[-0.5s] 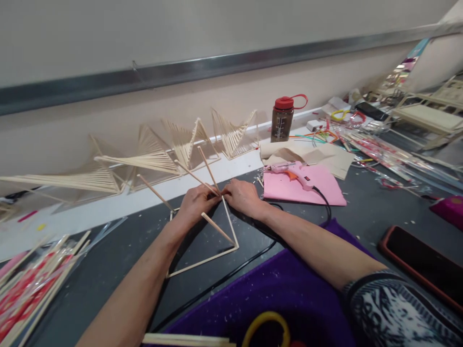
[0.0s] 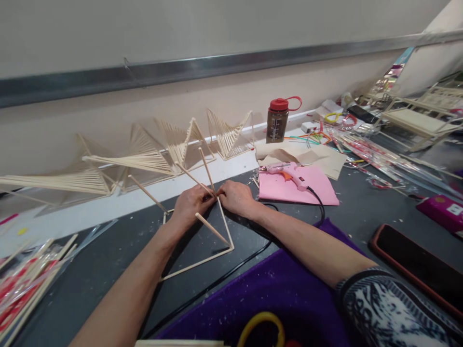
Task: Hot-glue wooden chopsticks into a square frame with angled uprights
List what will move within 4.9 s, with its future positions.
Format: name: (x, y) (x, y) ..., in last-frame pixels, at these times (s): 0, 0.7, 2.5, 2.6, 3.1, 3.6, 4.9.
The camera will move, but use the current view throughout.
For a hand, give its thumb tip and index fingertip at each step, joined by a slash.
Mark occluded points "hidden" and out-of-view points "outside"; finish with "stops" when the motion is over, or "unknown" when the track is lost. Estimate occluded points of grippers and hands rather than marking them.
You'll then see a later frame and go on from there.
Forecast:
right hand: (222, 195)/(217, 197) (222, 196)/(216, 196) (222, 195)/(217, 198) (222, 195)/(217, 198) (215, 199)/(215, 200) (211, 194)/(214, 192) (210, 191)/(212, 191)

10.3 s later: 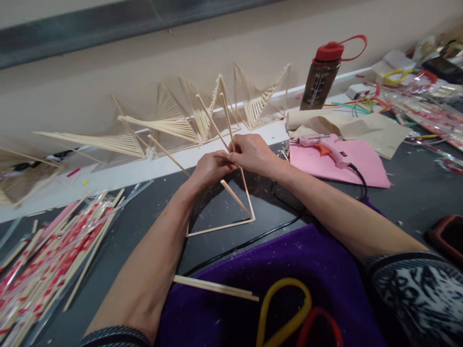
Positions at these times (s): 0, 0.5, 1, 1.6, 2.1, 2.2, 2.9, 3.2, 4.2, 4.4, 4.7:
right hand: (226, 153)/(232, 155) (232, 152)/(230, 155) (232, 152)/(230, 156) (233, 153)/(231, 157) (233, 155)/(232, 158) (233, 155)/(232, 158) (240, 164)/(239, 165) (242, 164)/(242, 165) (256, 148)/(258, 146) (268, 122)/(267, 122) (279, 114)/(270, 109)

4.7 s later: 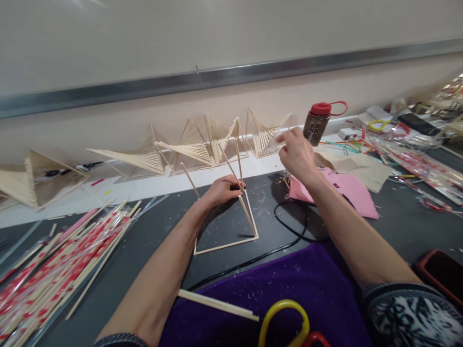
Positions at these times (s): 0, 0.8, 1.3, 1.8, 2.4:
right hand: (283, 149)/(275, 144) (258, 183)/(258, 183) (280, 145)/(279, 153) (262, 170)/(262, 173) (248, 192)/(247, 192)

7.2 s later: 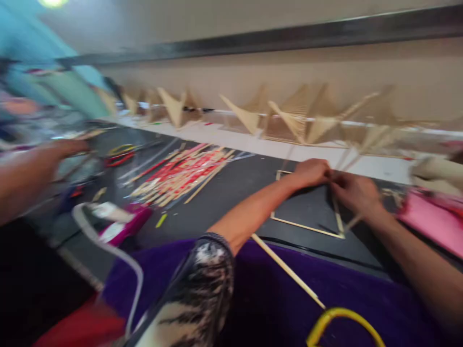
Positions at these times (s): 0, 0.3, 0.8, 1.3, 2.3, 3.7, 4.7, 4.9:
wooden chopstick frame with uprights: (307, 200) (302, 199) (300, 196) stops
pink hot glue gun: hidden outside outside outside outside (431, 159) (402, 171) (401, 172)
left hand: (334, 183)/(330, 184) (327, 178)/(328, 178) stops
right hand: (336, 185)/(335, 185) (334, 184)/(331, 182) (336, 183)/(333, 179) (353, 172)/(348, 174) (460, 221)/outside (409, 174)/(399, 167) (382, 179)/(389, 186) (381, 182)/(391, 188)

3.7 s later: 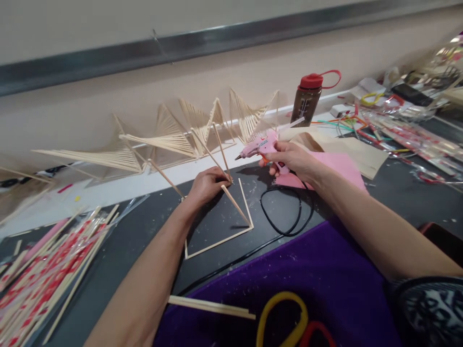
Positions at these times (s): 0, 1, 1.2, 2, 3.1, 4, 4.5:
pink hot glue gun: (263, 146) (258, 160) (257, 161) (257, 162) (257, 161) (256, 161) (266, 145)
right hand: (265, 159)/(261, 155) (257, 168)/(263, 172) (257, 171)/(263, 174) (257, 171)/(264, 174) (257, 172)/(263, 173) (257, 171)/(264, 173) (266, 151)/(265, 158)

